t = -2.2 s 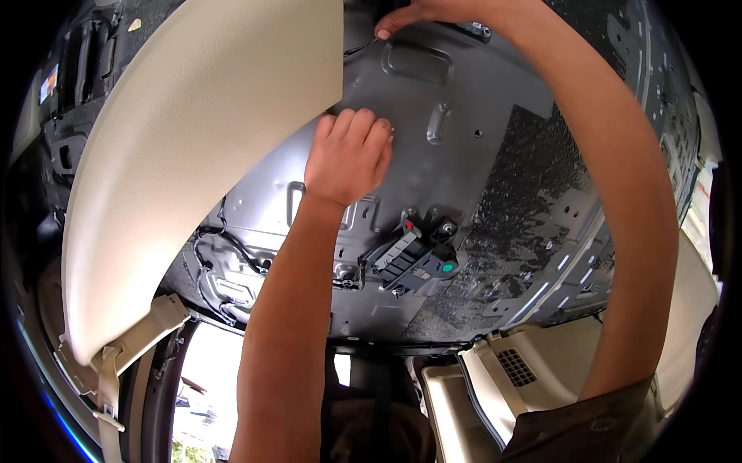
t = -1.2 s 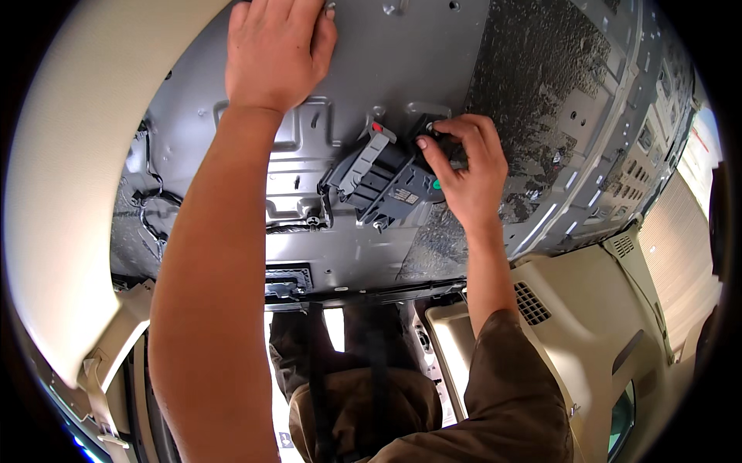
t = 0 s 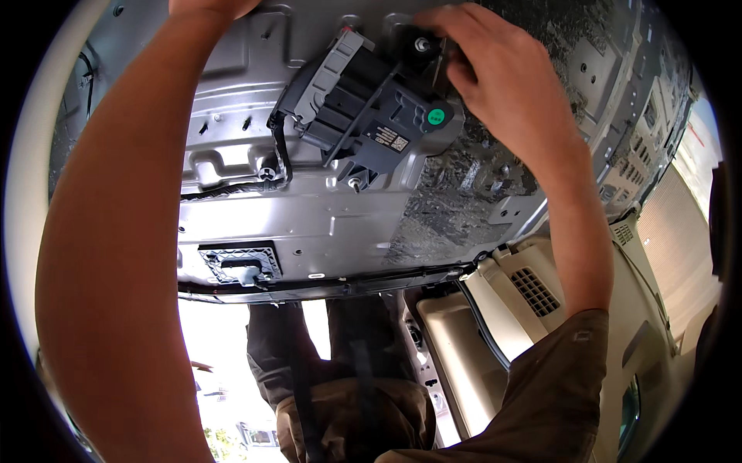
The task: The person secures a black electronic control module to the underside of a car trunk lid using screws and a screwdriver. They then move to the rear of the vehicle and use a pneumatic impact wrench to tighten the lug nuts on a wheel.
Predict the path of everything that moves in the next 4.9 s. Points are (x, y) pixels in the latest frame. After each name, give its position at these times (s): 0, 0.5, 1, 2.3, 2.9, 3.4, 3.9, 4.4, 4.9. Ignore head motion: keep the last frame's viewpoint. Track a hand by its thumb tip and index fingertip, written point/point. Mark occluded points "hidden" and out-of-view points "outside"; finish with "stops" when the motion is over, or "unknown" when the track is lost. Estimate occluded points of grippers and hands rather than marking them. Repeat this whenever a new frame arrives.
silver flange nut: (422, 45) (423, 45) (424, 44) (424, 45) (430, 43) (501, 61) (505, 141) (429, 240) hidden
handful of nuts and bolts: hidden hidden hidden hidden hidden hidden hidden (321, 275) (323, 335)
left hand: outside outside outside outside outside outside outside (297, 259)/(316, 266) (284, 318)/(326, 326)
right hand: (461, 58)/(443, 20) (481, 65)/(441, 30) (466, 68)/(433, 38) (416, 72)/(441, 31) (420, 52)/(443, 37) (493, 63)/(493, 52) (498, 129)/(500, 119) (427, 208)/(433, 202) (335, 342)/(345, 342)

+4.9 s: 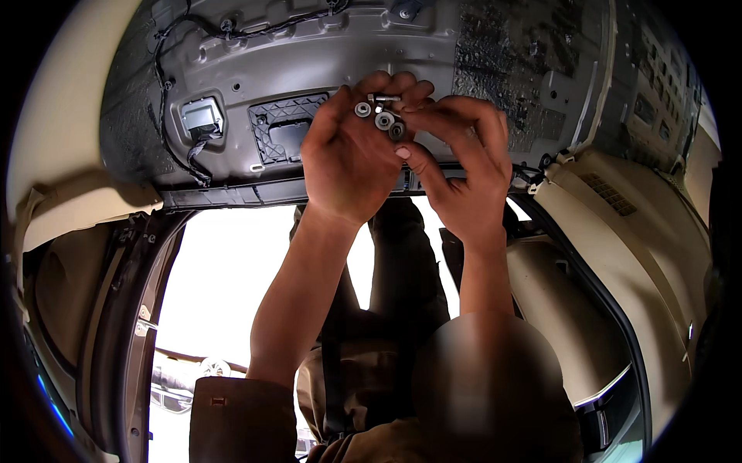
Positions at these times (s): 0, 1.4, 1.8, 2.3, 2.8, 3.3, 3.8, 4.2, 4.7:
left hand: (334, 90)/(384, 79) outside outside outside outside outside outside outside outside
right hand: (396, 150)/(409, 119) outside outside outside outside outside outside outside outside

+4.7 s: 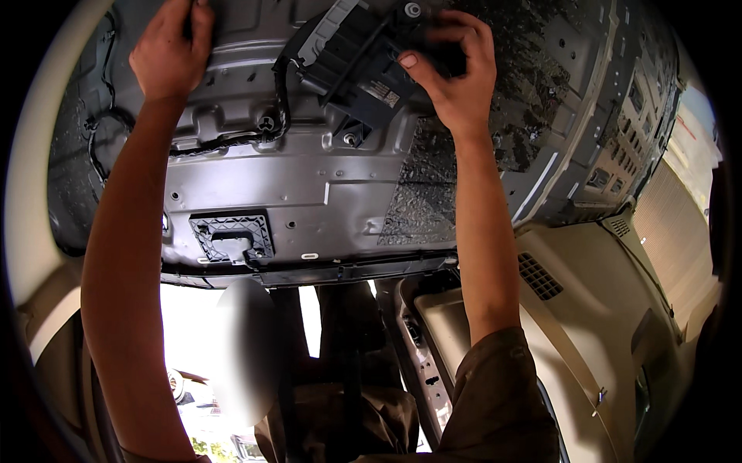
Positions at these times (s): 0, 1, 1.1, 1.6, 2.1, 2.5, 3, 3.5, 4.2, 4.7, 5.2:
left hand: (201, 4)/(185, 18) outside/(191, 17) outside/(193, 18) outside/(195, 7) outside/(195, 14) outside/(197, 9) outside/(197, 7) outside/(200, 8) outside/(199, 7) outside/(199, 7) (140, 217)/(165, 232)
right hand: (390, 66)/(432, 26) (382, 56)/(425, 29) (384, 54)/(433, 28) (383, 50)/(427, 29) (350, 143)/(377, 136) (352, 141)/(369, 124) (350, 151)/(374, 121) (347, 143)/(367, 114) (340, 152)/(364, 126) (366, 137)/(367, 130) (307, 300)/(335, 286)

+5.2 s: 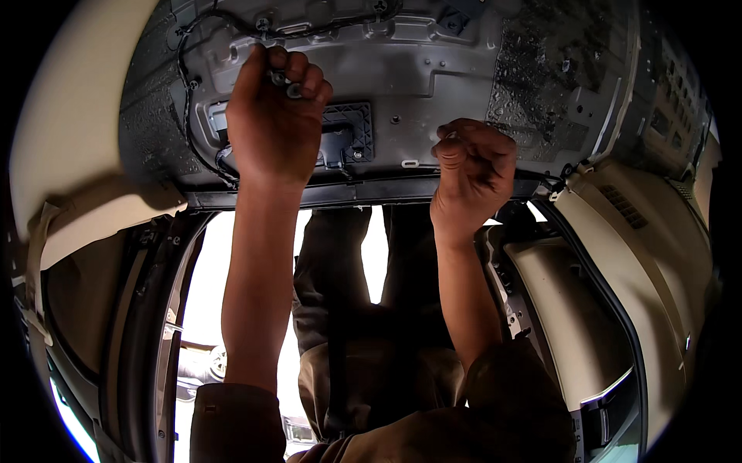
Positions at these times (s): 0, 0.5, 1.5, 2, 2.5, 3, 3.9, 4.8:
silver flange nut: hidden hidden (484, 27) (459, 30) (457, 27) (456, 27) stops
handful of nuts and bolts: (285, 83) (357, 220) hidden hidden hidden hidden hidden hidden
left hand: (248, 52)/(276, 63) (299, 193)/(349, 152) (383, 214)/(382, 235) (368, 231)/(367, 247) stops
right hand: (432, 139)/(462, 123) (381, 279)/(392, 268) (479, 32)/(495, 25) (459, 33)/(468, 22) (450, 33)/(473, 25) (438, 30)/(478, 28) (449, 38)/(462, 26) (439, 49)/(463, 30)

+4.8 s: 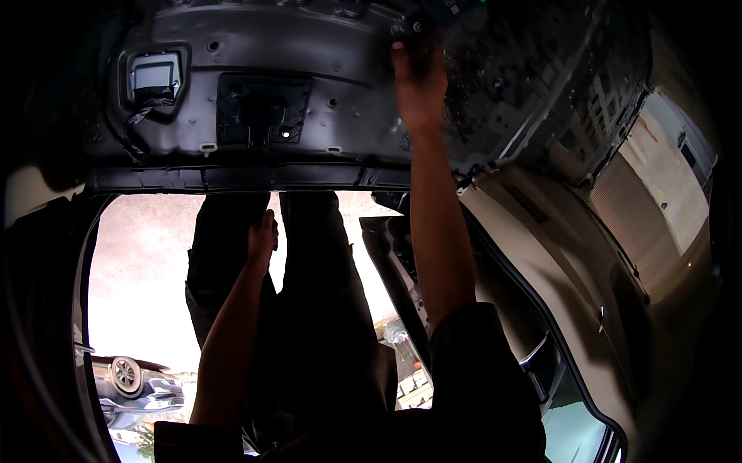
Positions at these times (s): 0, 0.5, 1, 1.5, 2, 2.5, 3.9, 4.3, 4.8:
handful of nuts and bolts: hidden hidden hidden (227, 230) (295, 316) (342, 361) (510, 285) hidden hidden
left hand: (270, 211)/(270, 230) (268, 210)/(268, 230) (268, 209)/(266, 227) (214, 205)/(225, 212) (242, 312)/(257, 313) (350, 358)/(352, 354) (514, 281)/(512, 284) (554, 263)/(551, 265) (588, 228)/(586, 227)
right hand: (400, 44)/(424, 33) (417, 41)/(432, 29) (414, 28)/(434, 28) (233, 186)/(249, 154) (261, 343)/(259, 332) (348, 373)/(356, 369) (514, 287)/(515, 287) (553, 265)/(553, 263) (587, 228)/(587, 227)

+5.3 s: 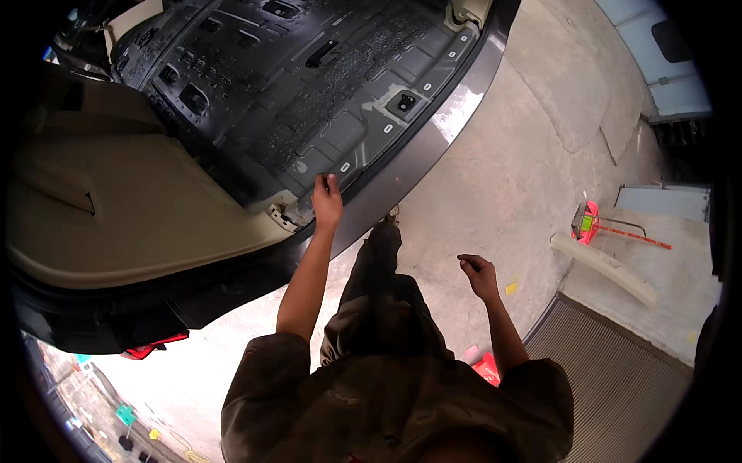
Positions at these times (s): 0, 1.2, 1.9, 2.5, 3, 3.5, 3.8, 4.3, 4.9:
left hand: (331, 175)/(329, 176) (288, 100)/(285, 103) stops
right hand: (463, 262)/(461, 256) (332, 44)/(329, 41) stops

